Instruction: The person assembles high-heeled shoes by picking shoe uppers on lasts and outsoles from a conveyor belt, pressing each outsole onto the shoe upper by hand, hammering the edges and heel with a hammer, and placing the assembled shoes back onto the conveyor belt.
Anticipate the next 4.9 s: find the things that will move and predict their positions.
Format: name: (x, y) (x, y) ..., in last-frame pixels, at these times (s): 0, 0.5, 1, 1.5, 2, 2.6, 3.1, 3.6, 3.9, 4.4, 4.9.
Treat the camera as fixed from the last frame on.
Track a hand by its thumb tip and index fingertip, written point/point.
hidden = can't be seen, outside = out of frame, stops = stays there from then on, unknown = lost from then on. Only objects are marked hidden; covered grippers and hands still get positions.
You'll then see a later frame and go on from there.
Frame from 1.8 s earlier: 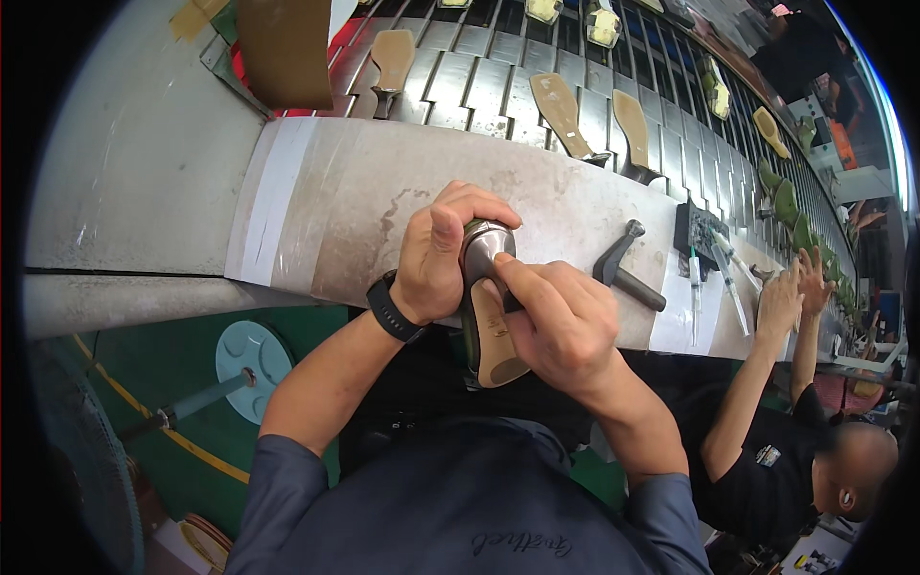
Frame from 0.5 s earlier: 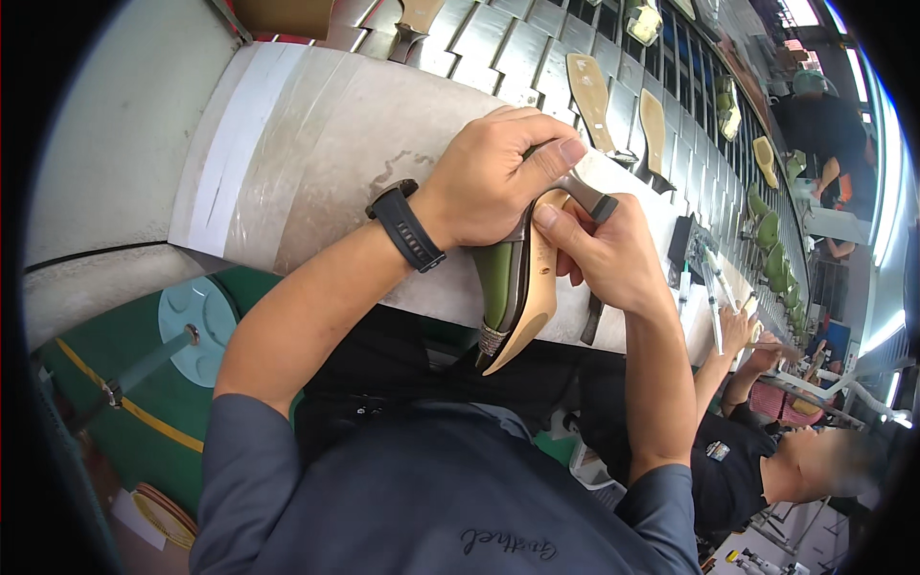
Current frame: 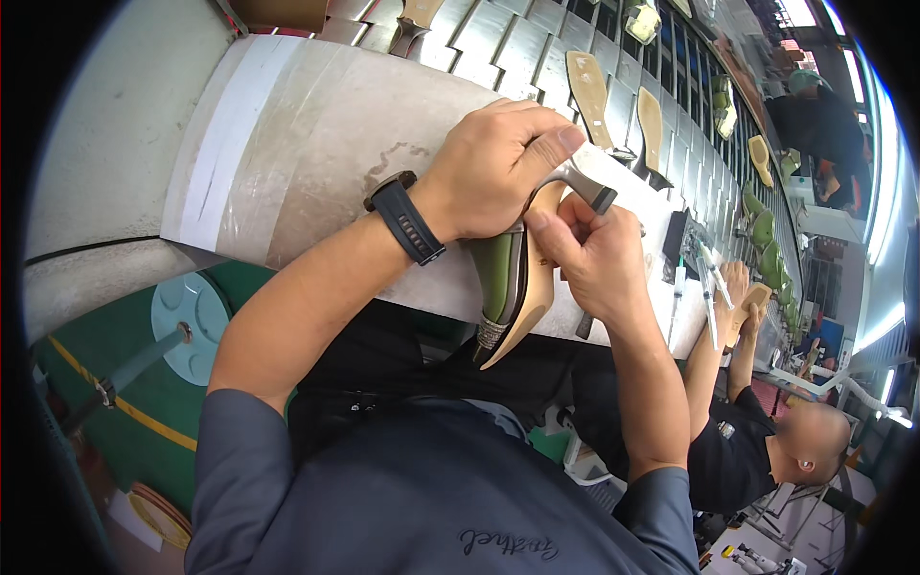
high-heeled shoe on green last: (515, 256) (514, 252) (503, 224) (499, 260) (493, 264) (493, 265) (493, 264) (491, 259) (500, 255) (501, 257) (500, 247)
left hand: (579, 132)/(571, 134) (575, 131)/(565, 133) (511, 124)/(501, 108) (470, 307)/(483, 230) (467, 318)/(486, 245) (476, 315)/(494, 251) (474, 319)/(493, 261) (476, 316)/(493, 267) (486, 340)/(495, 259) (507, 280)/(524, 190) (506, 271)/(516, 193)
right hand: (527, 213)/(555, 233) (527, 258)/(543, 198) (511, 217)/(531, 174) (526, 288)/(548, 198) (517, 283)/(548, 209) (492, 302)/(519, 209) (493, 298)/(517, 217) (500, 295)/(514, 220) (514, 283)/(533, 195) (539, 273)/(563, 194) (559, 256)/(602, 202)

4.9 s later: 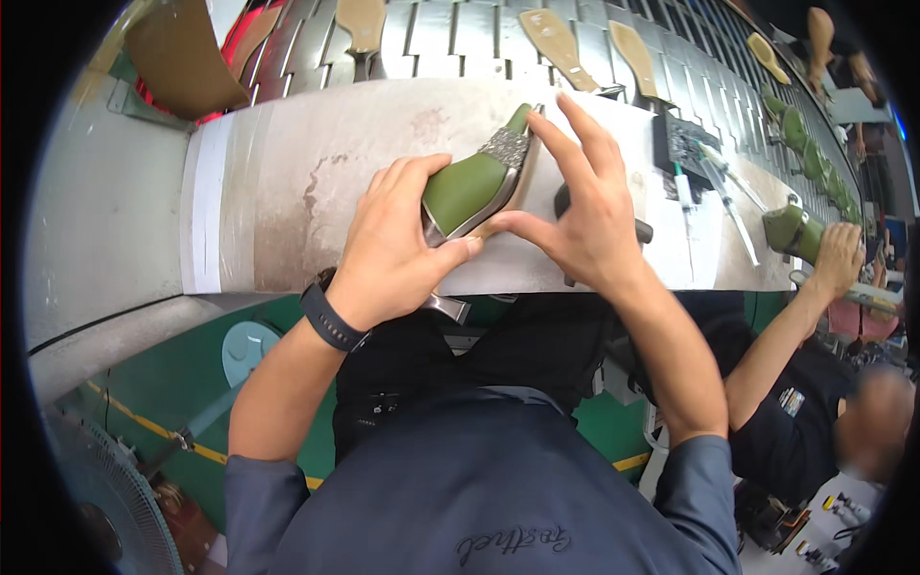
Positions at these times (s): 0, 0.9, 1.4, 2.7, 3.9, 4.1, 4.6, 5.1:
high-heeled shoe on green last: (448, 213) (469, 207) (471, 202) (442, 221) (442, 215) (443, 150) (449, 245) (395, 281)
dark cobbler's hammer: (575, 218) (606, 228) (628, 169) (556, 294) (559, 241) (623, 245) (701, 399) (599, 379)
left hand: (466, 235)/(447, 157) (498, 225)/(522, 122) (494, 233)/(513, 119) (470, 228)/(474, 127) (512, 186)/(472, 143) (505, 173)/(476, 72) (559, 276)/(591, 144) (507, 379)/(449, 329)
right hand: (523, 204)/(535, 131) (584, 194)/(568, 177) (567, 149)/(563, 134) (501, 266)/(513, 231) (508, 250)/(500, 228) (579, 229)/(567, 215) (617, 424)/(635, 353) (534, 382)/(524, 337)

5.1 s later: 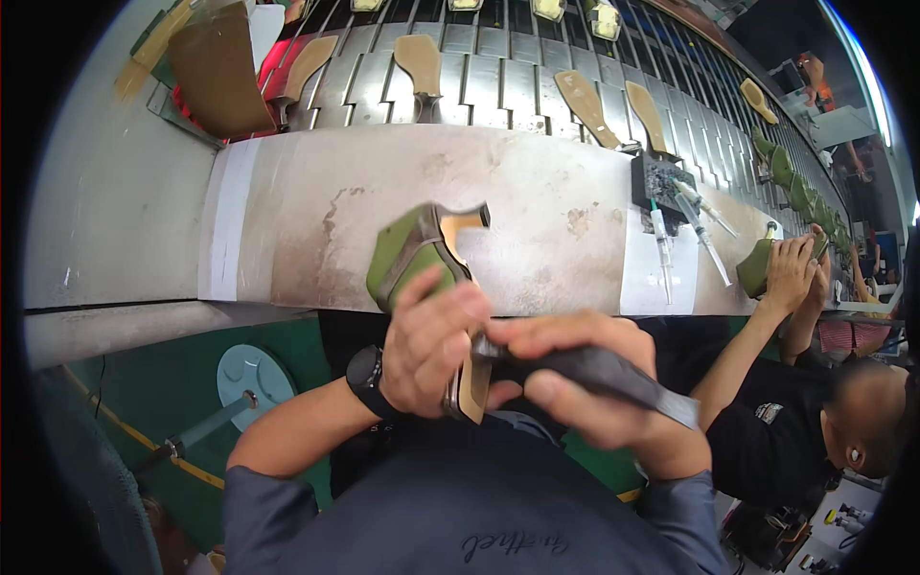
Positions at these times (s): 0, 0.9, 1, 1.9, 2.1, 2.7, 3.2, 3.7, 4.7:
high-heeled shoe on green last: (428, 285) (416, 243) (415, 244) (415, 247) (417, 243) (410, 237) (410, 249) (418, 255) (369, 238)
dark cobbler's hammer: (592, 368) (530, 233) (526, 232) (514, 379) (509, 415) (526, 251) (504, 193) (468, 148) (524, 215)
left hand: (514, 377)/(476, 317) (476, 314)/(441, 277) (476, 314)/(442, 277) (468, 308)/(440, 274) (476, 308)/(442, 269) (478, 313)/(435, 267) (456, 309)/(446, 289) (466, 320)/(459, 297) (228, 246)/(283, 196)
right hand: (540, 367)/(532, 330) (503, 257)/(485, 239) (500, 258)/(483, 241) (483, 380)/(471, 352) (479, 405)/(469, 378) (500, 251)/(493, 236) (481, 212)/(475, 212) (440, 159)/(443, 168) (479, 207)/(427, 215)

